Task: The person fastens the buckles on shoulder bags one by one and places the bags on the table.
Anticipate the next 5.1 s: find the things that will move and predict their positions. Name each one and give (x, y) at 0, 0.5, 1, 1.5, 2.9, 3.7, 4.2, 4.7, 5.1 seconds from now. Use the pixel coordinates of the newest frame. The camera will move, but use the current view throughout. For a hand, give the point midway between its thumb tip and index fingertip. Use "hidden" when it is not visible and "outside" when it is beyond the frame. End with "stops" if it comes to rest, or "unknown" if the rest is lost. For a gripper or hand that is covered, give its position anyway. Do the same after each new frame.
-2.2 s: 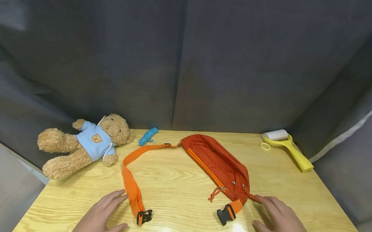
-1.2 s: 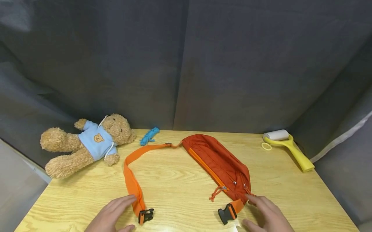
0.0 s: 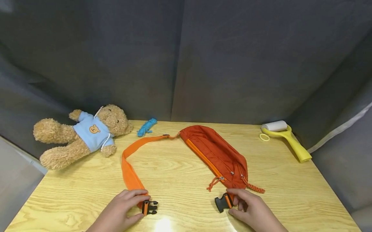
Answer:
left hand: (156, 203) (159, 204) (161, 203) (164, 201) (173, 196) (175, 194) stops
right hand: (230, 199) (228, 199) (229, 198) (227, 196) (216, 197) (211, 197) (208, 197) stops

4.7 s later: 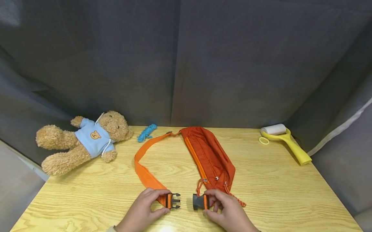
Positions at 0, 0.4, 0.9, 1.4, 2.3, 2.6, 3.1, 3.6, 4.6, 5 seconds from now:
left hand: (177, 198) (178, 199) (179, 198) (180, 198) (181, 198) (182, 198) (183, 199) (184, 199) (187, 200) (187, 200)

